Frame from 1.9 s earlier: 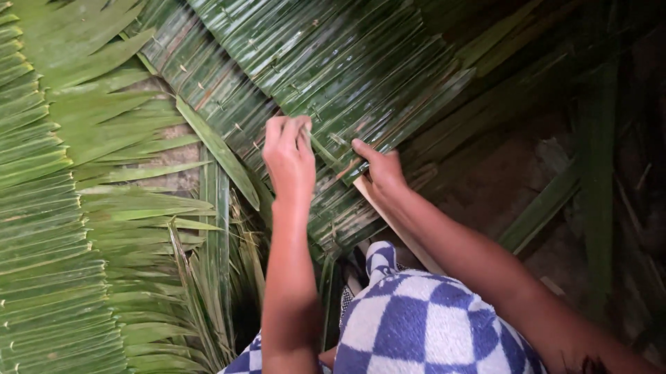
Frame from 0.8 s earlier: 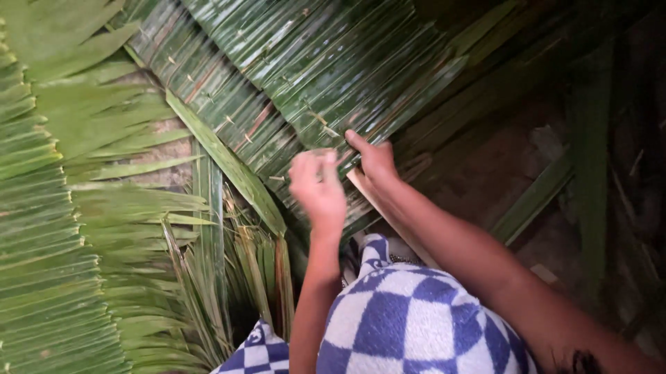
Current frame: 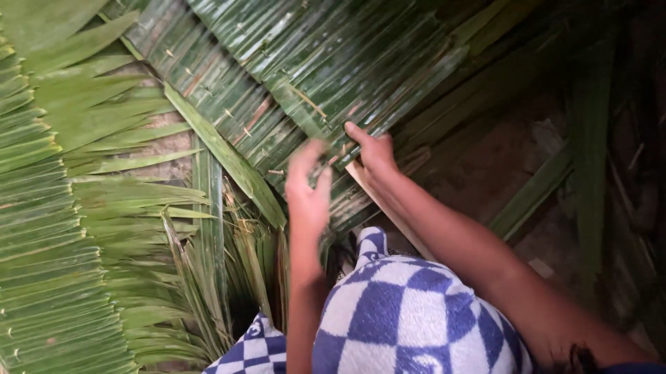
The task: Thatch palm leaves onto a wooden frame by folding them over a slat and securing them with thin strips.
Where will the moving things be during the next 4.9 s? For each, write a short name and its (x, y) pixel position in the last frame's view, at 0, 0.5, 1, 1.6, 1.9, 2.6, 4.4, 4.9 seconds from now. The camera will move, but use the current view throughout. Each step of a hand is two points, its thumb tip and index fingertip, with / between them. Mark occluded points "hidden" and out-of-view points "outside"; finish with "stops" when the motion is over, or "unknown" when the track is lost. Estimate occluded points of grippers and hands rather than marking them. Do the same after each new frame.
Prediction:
stitched dark green thatch panel: (325, 52) (329, 32) (322, 52) (324, 48) (329, 50) (310, 20) (284, 92) (284, 92)
thin binding strip: (297, 96) (269, 76) (295, 84) (299, 84) (303, 87) (271, 53) stops
pale wooden slat: (393, 213) (394, 210) (405, 221) (397, 223) (398, 223) (417, 233) (420, 214) hidden
left hand: (328, 164)/(323, 151) (325, 109)/(310, 109) (342, 145)/(336, 136) (343, 143)/(350, 151) (348, 147)/(355, 151) (334, 136)/(333, 138) (259, 213)/(240, 203) (237, 282)/(228, 253)
right hand: (346, 122)/(354, 129) (342, 116)/(351, 119) (348, 115)/(346, 133) (344, 127)/(347, 148) (347, 128)/(347, 145) (358, 178)/(358, 187) (451, 175)/(447, 171) outside

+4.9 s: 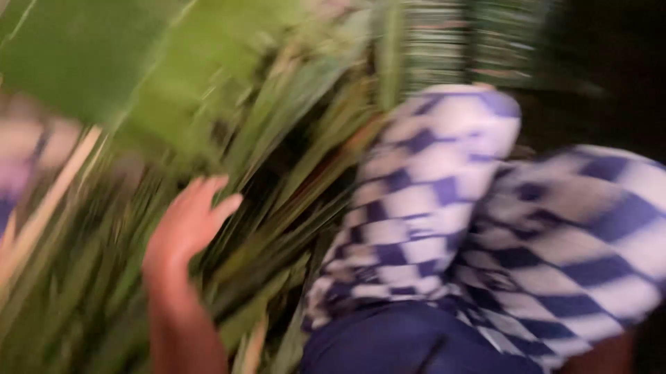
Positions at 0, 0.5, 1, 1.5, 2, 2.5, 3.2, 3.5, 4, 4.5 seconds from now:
long dark green palm leaf: hidden hidden hidden (267, 215) (265, 262) hidden hidden hidden hidden hidden
long glossy green palm leaf: hidden (85, 300) (85, 300) (85, 300) (170, 262) (191, 336) (193, 327) (184, 338) (192, 371) outside
long light green palm leaf: hidden hidden hidden hidden hidden hidden (147, 262) (109, 320) (183, 305) (185, 305)
left hand: (242, 202)/(222, 184) (205, 268)/(185, 259) (176, 310)/(174, 302) (121, 276)/(141, 269) (180, 291)/(180, 288) (205, 293)/(233, 287) (160, 284)/(134, 271) (122, 326)/(107, 310) (182, 299)/(179, 290) (190, 302)/(189, 293)
right hand: (614, 247)/(611, 243) (411, 75)/(407, 69) (246, 235)/(235, 210) (172, 220)/(177, 220) (201, 195)/(186, 142) (203, 231)/(206, 218) (209, 231)/(211, 214) (193, 243)/(198, 228) (199, 264)/(200, 247) (198, 269)/(201, 253)

